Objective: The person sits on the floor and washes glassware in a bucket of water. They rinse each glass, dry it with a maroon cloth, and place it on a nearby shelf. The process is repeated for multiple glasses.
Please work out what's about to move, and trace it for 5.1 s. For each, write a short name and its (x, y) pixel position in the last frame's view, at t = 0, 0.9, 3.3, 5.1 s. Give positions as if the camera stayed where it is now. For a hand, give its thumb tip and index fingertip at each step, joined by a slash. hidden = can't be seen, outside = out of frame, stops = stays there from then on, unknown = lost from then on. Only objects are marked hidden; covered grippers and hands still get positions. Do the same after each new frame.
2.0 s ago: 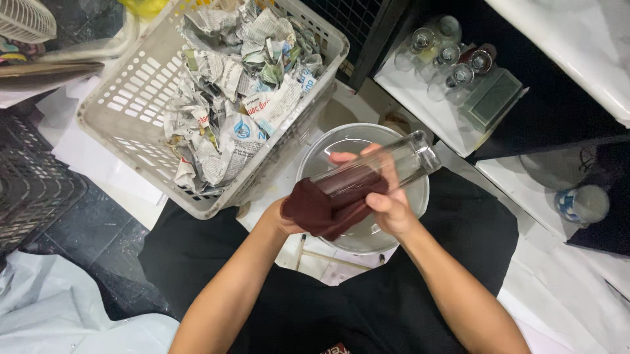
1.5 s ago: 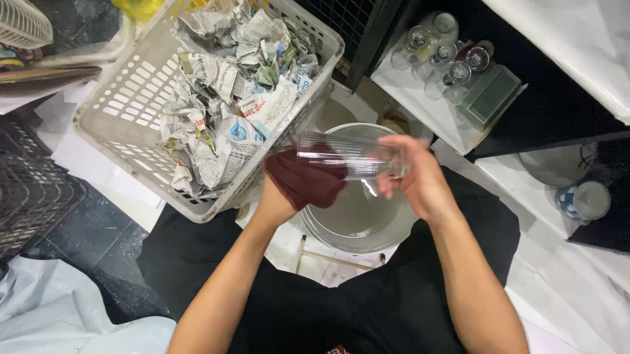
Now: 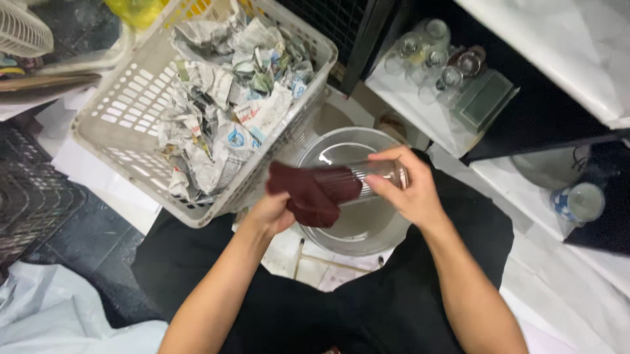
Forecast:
maroon cloth: (309, 192) (320, 234) (343, 191) (237, 147)
left hand: (306, 182)/(329, 175) (337, 222)/(352, 198) (333, 182)/(343, 177) (224, 161)/(194, 124)
right hand: (368, 180)/(372, 162) (349, 203)/(352, 178) unknown

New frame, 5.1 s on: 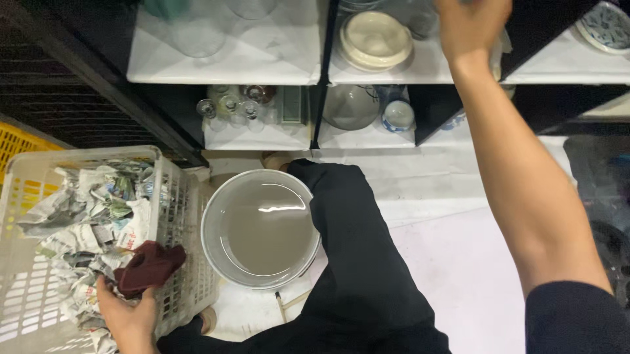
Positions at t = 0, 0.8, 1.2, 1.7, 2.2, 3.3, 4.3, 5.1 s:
rounded clear glass: hidden (270, 212) (268, 215) (272, 219) (273, 232) (278, 231) (285, 221) (280, 223)
left hand: (149, 286)/(100, 279) (228, 224)/(240, 211) (257, 207)/(250, 213) (274, 207)/(257, 212) (258, 209)/(232, 236) (275, 217)/(264, 227) (277, 219)/(280, 213) (262, 217)/(271, 226)
right hand: outside (260, 217)/(271, 179) (268, 221)/(277, 200) (269, 223)/(273, 205) (274, 247)/(278, 224) (276, 250)/(275, 243) (284, 198)/(303, 200) (276, 205)/(281, 206)

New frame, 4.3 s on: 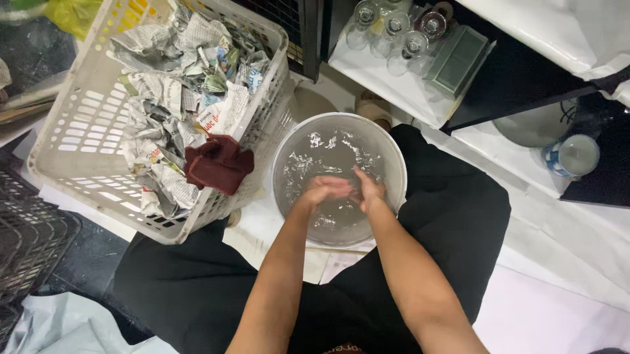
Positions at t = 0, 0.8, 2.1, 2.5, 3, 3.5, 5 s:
rounded clear glass: (343, 188) (337, 187) (331, 174) (334, 169) (332, 169) (345, 171) (340, 186)
left hand: (342, 185)/(346, 180) (323, 170)/(324, 183) (309, 169)/(317, 176) (312, 157)/(322, 158) (311, 155)/(320, 151) (319, 161)/(337, 169) (348, 177)/(358, 176)
right hand: (354, 166)/(366, 176) (346, 170)/(348, 172) (332, 162)/(347, 144) (321, 161)/(336, 145) (319, 157)/(334, 147) (362, 148)/(369, 148) (348, 165)/(338, 171)

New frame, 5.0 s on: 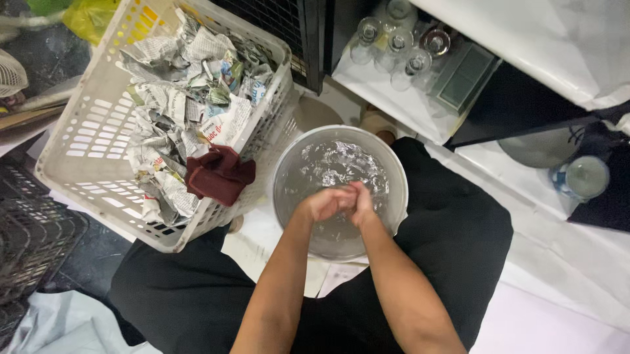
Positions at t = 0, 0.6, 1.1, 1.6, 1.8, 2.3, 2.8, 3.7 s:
rounded clear glass: (343, 200) (347, 182) (338, 173) (342, 179) (337, 185) (335, 194) (331, 184) (316, 185)
left hand: (350, 192)/(360, 190) (328, 177)/(320, 175) (345, 196)/(333, 164) (341, 195)/(329, 176) (341, 198)/(334, 188) (341, 212)/(331, 204) (326, 207)/(318, 175) (327, 220)/(319, 181)
right hand: (352, 179)/(341, 185) (345, 168)/(361, 158) (323, 173)/(342, 154) (327, 179)/(340, 167) (324, 185)/(337, 171) (325, 196)/(342, 180) (314, 195)/(332, 164) (288, 209)/(299, 163)

